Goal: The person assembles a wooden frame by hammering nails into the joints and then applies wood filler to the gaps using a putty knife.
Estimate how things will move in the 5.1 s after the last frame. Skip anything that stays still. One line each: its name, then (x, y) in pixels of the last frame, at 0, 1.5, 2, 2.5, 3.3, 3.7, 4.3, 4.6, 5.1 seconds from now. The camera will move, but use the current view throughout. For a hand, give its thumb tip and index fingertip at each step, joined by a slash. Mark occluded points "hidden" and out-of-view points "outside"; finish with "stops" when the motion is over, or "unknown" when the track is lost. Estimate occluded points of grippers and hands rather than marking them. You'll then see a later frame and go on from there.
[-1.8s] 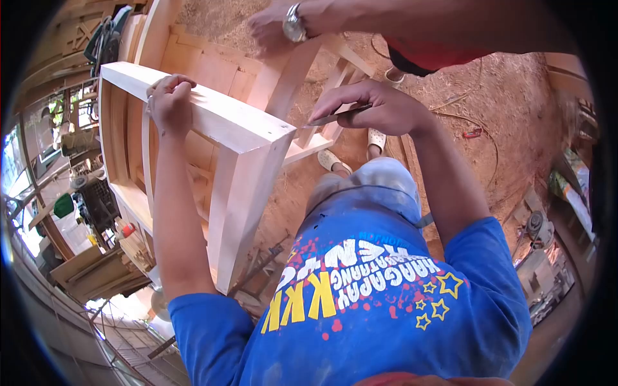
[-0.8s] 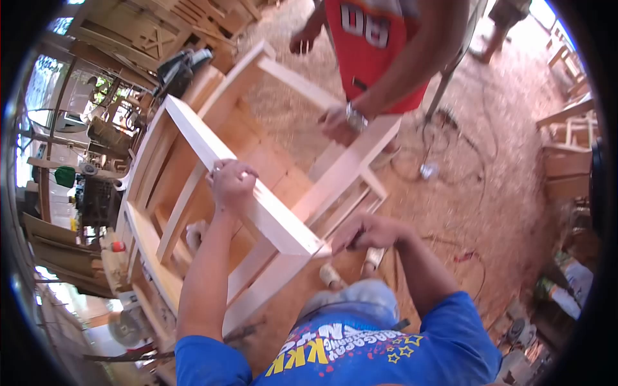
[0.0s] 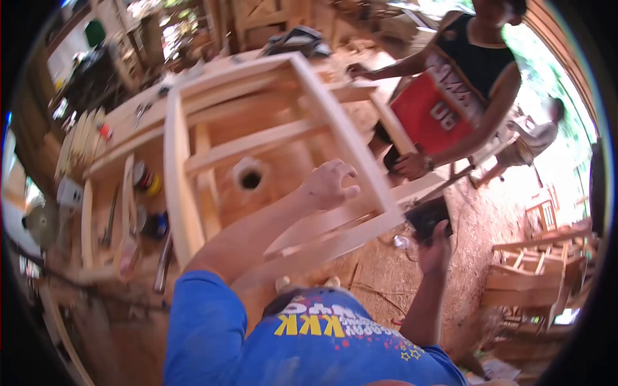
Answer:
pale wooden frame: (270, 159) (279, 204) (273, 210) (275, 198) (295, 198) (311, 207) (291, 205) (291, 205) (285, 202)
flat dark metal putty knife: (428, 218) (420, 211) (366, 233) (373, 233) (393, 236) (408, 233) (350, 286) (347, 281) (317, 231)
left hand: (356, 193)/(352, 174) (358, 296)/(345, 288) (340, 314)/(332, 296) (223, 298)/(208, 278) (239, 307)/(251, 290) (279, 325)/(277, 308) (243, 340)/(245, 318) (202, 289)/(199, 254) (202, 235)/(197, 206)
right hand: (447, 222)/(435, 213) (423, 218)/(418, 203) (371, 240)/(367, 238) (369, 242)/(369, 239) (394, 249)/(393, 235) (410, 244)/(409, 232) (350, 292)/(355, 276) (345, 292)/(362, 271) (315, 238)/(337, 205)

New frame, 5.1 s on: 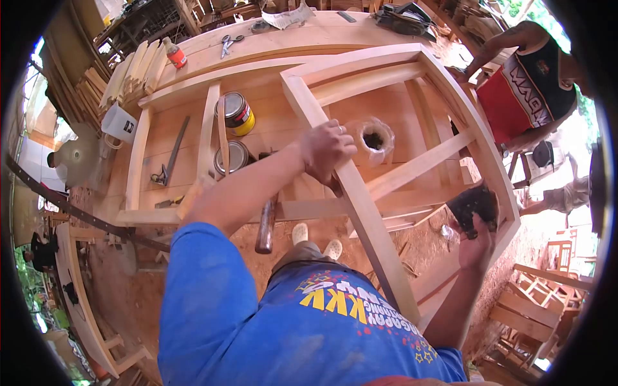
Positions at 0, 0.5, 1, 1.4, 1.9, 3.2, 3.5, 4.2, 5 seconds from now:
pale wooden frame: (410, 172) (409, 165) (411, 170) (415, 173) (419, 163) (408, 157) (406, 162) (406, 158) (409, 169)
flat dark metal putty knife: (473, 207) (302, 86) (291, 91) (293, 94) (289, 88) (279, 103) (279, 105) (272, 89) (436, 110)
left hand: (339, 190)/(341, 156) (345, 187)/(349, 179) (347, 184)/(350, 180) (347, 187)/(350, 181) (342, 193)/(349, 181) (327, 177)/(339, 168) (321, 177)/(335, 162) (317, 171)/(326, 165) (361, 181)/(351, 166)
right hand: (478, 214)/(489, 190) (308, 87)/(304, 83) (296, 91)/(294, 90) (295, 95)/(292, 96) (290, 91)/(286, 91) (279, 100)/(275, 104) (279, 102)/(274, 108) (272, 86)/(268, 91) (441, 108)/(444, 101)

